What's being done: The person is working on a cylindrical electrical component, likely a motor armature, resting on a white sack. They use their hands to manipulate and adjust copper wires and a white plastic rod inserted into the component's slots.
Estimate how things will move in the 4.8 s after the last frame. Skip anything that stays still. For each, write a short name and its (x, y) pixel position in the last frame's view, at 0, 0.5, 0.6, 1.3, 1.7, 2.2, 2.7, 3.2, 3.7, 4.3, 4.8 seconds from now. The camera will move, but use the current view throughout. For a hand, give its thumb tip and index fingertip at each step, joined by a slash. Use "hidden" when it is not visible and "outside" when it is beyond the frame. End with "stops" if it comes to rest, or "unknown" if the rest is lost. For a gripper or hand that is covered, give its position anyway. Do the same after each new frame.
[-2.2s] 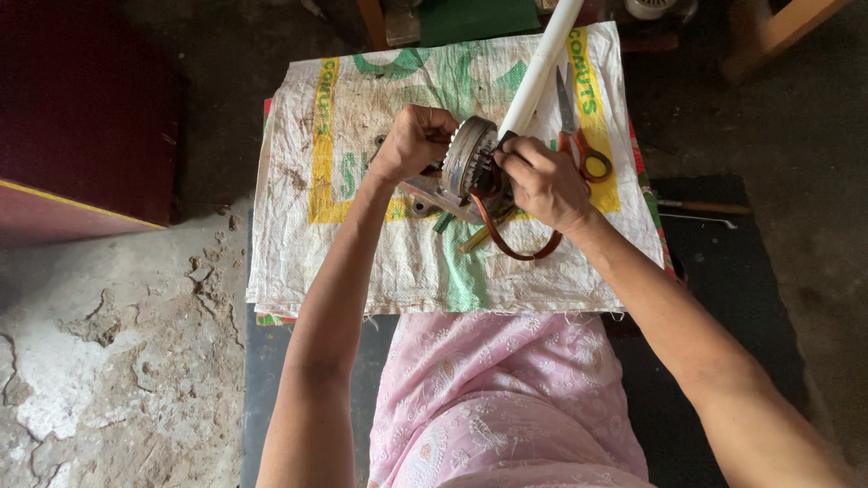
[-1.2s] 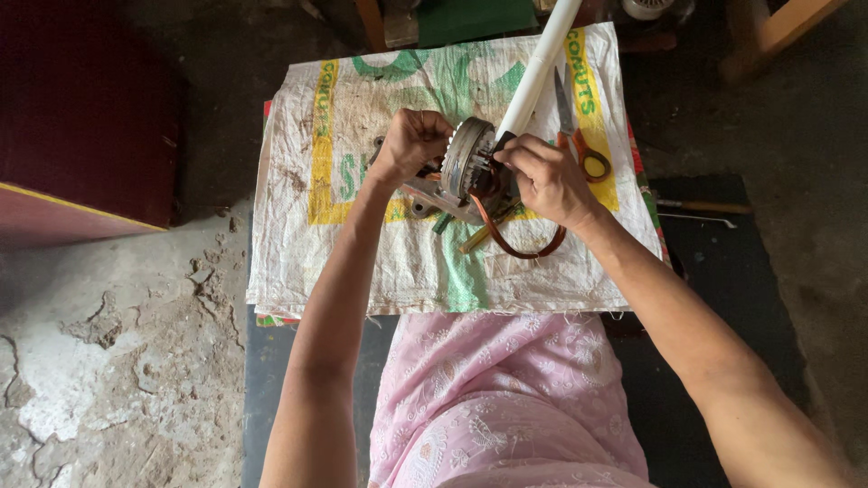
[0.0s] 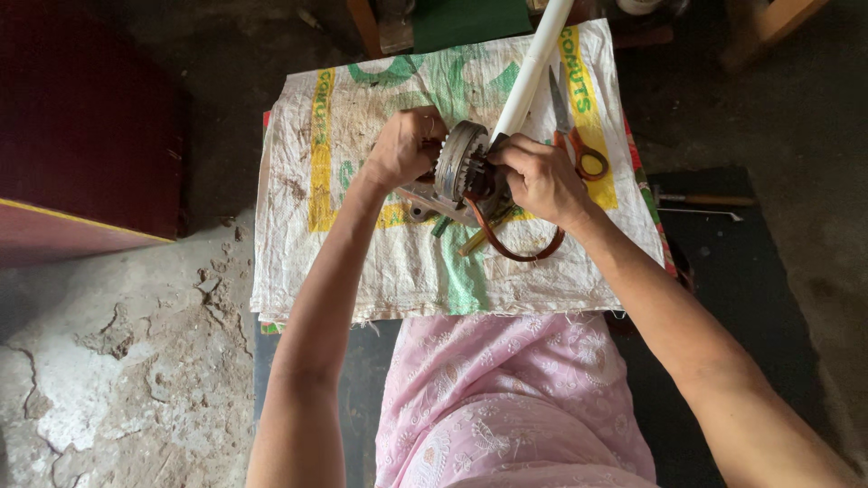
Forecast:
left hand: (421, 142)/(444, 142) (423, 145)/(447, 142) (423, 146)/(449, 141) (419, 133)/(432, 141) (432, 140)/(444, 141) (436, 147)/(444, 137) stops
right hand: (509, 167)/(496, 161) (507, 147)/(479, 120) (493, 149)/(463, 121) (487, 153)/(462, 124) (473, 174)/(466, 117) (473, 156)/(470, 117) (470, 158)/(467, 115) (487, 173)/(489, 159) (482, 172)/(480, 159) (480, 170)/(478, 157) (489, 174)/(480, 158)

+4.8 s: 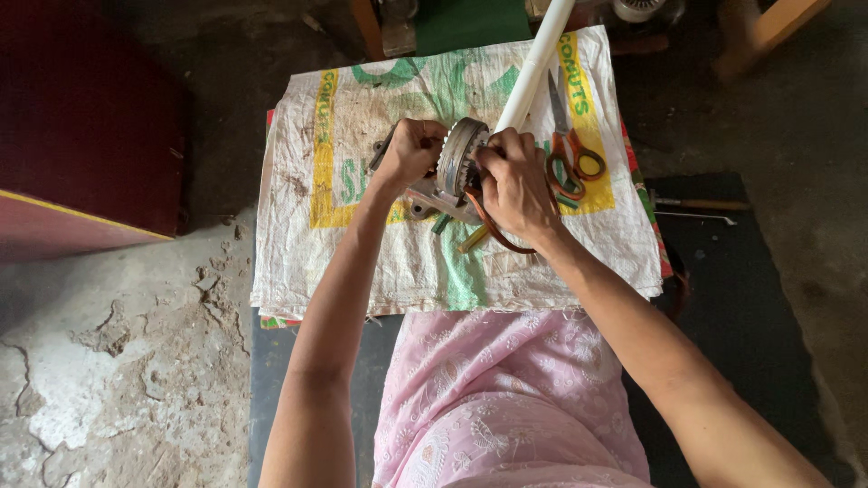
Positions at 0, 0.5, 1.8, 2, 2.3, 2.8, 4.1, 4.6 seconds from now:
left hand: (439, 147)/(452, 140) (442, 150)/(448, 145) (434, 149)/(448, 136) (427, 147)/(449, 138) (436, 141)/(456, 130) (452, 137)/(471, 121) (461, 135)/(475, 120) (467, 138)/(471, 118)
right hand: (489, 175)/(481, 160) (500, 165)/(489, 161) (497, 158)/(493, 156) (494, 161)/(492, 160) (493, 161)/(489, 156) (500, 169)/(497, 159) (516, 186)/(510, 182) (571, 200)/(567, 187)

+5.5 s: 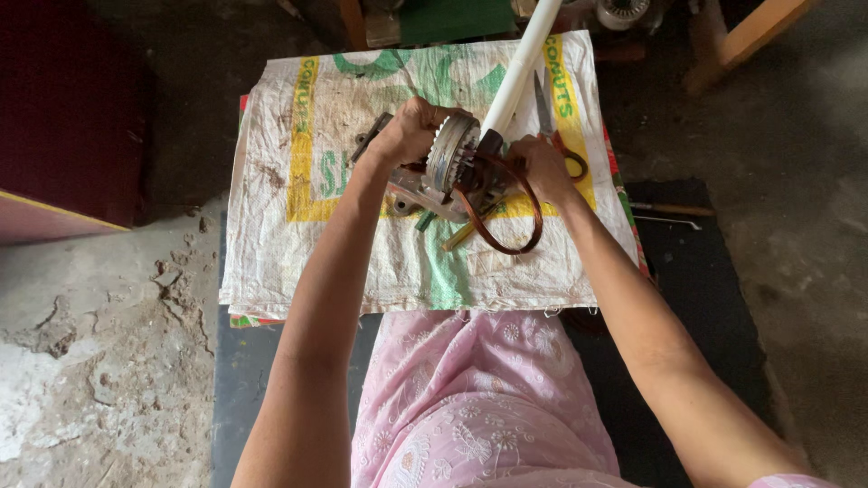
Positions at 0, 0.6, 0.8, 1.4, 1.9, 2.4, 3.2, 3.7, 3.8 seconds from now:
small green insulation strip: (539, 154) (534, 134) (531, 135) (541, 157) (544, 136) (525, 142) (504, 132) stops
right hand: (508, 186)/(510, 167) (535, 140)/(535, 129) (526, 147)/(530, 127) (528, 163)/(529, 158) (545, 140)/(541, 133) (520, 149)/(525, 131) (503, 141)/(501, 130) (504, 140)/(501, 122) (505, 140)/(500, 123)

